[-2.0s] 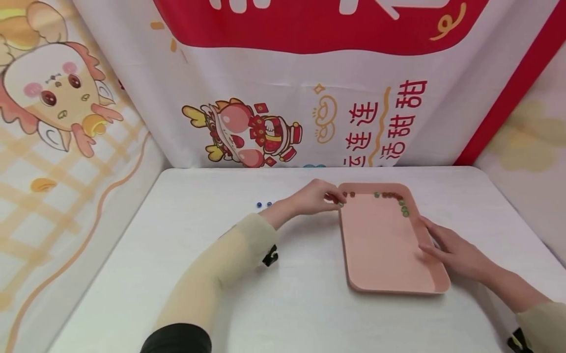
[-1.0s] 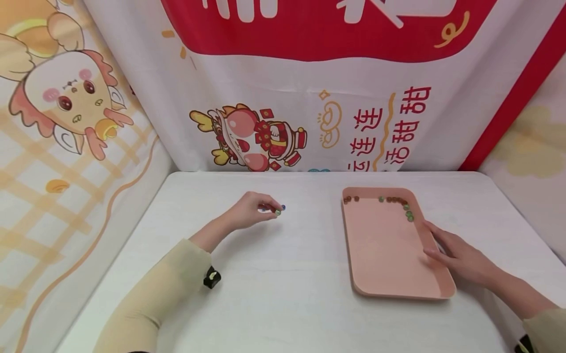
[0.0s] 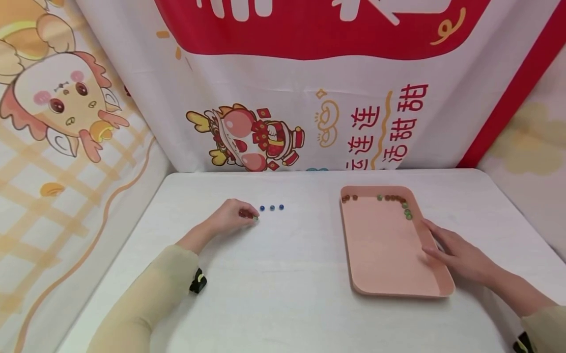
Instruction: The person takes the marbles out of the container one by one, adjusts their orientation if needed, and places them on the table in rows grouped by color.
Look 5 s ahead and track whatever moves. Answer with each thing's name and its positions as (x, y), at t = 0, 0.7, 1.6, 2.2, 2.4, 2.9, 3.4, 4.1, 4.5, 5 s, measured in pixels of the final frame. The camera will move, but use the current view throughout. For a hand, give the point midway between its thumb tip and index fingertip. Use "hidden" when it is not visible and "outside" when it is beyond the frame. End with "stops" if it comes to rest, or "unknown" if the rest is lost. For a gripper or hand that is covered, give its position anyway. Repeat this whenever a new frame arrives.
left hand: (253, 219) (258, 220) (256, 214) (293, 201) (313, 200) (357, 207) (382, 208) (400, 218) stops

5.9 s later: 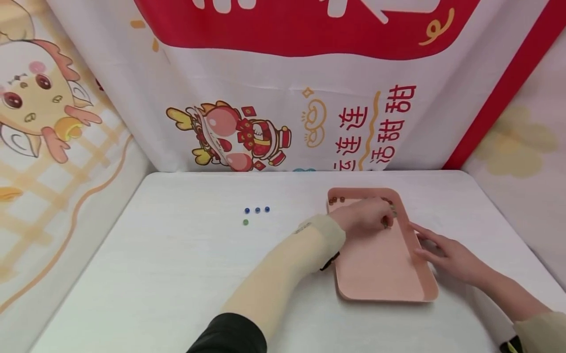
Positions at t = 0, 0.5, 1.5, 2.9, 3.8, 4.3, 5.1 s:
green glass marble: (388, 227) (390, 221) (337, 214) (257, 211) (258, 221) stops
left hand: (379, 226) (384, 222) (336, 215) (255, 212) (255, 222) (255, 222) (291, 202)

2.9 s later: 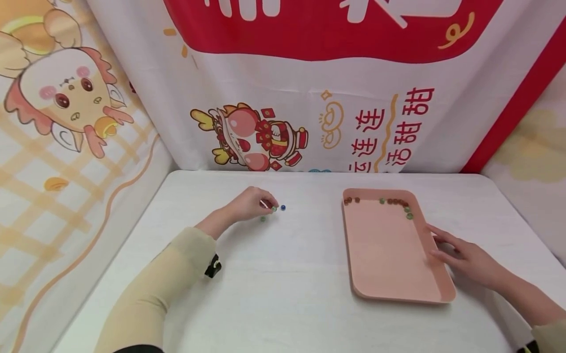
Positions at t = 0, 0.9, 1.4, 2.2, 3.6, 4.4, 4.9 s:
left hand: (272, 209) (272, 219) (272, 219) (307, 200) (382, 205) stops

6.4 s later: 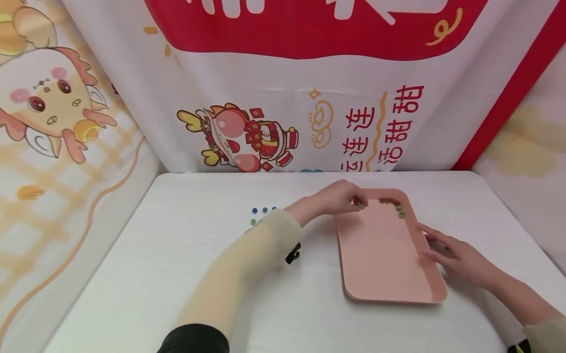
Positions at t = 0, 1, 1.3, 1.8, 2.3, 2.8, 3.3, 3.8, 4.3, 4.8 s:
green glass marble: (362, 206) (297, 208) (280, 215) (274, 219) stops
left hand: (359, 208) (295, 208) (278, 215) (271, 221) (272, 222) (271, 222) (272, 215) (304, 202) (345, 203) (377, 206)

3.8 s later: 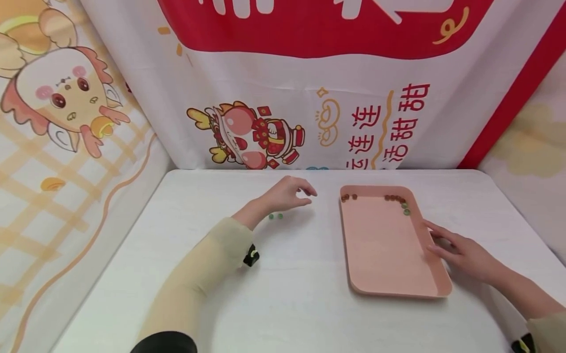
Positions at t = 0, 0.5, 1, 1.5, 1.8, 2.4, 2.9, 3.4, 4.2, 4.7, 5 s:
green glass marble: (406, 212) (406, 212) (406, 212) (406, 212) (406, 212) (405, 216) (403, 217) (387, 209) (352, 220) (319, 212) (298, 207)
left hand: (310, 198) (350, 199) (382, 203) (402, 214) (402, 217) (401, 219) (390, 215) (386, 210) (351, 221) (318, 212) (297, 207)

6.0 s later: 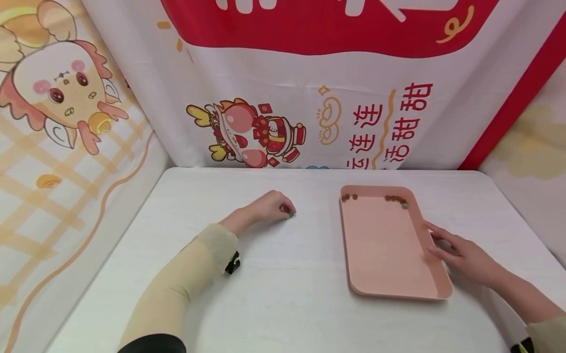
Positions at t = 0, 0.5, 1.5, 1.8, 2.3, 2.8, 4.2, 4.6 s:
left hand: (288, 215) (288, 216) (297, 204) (316, 210) (345, 210) (376, 207) (397, 211) (400, 214)

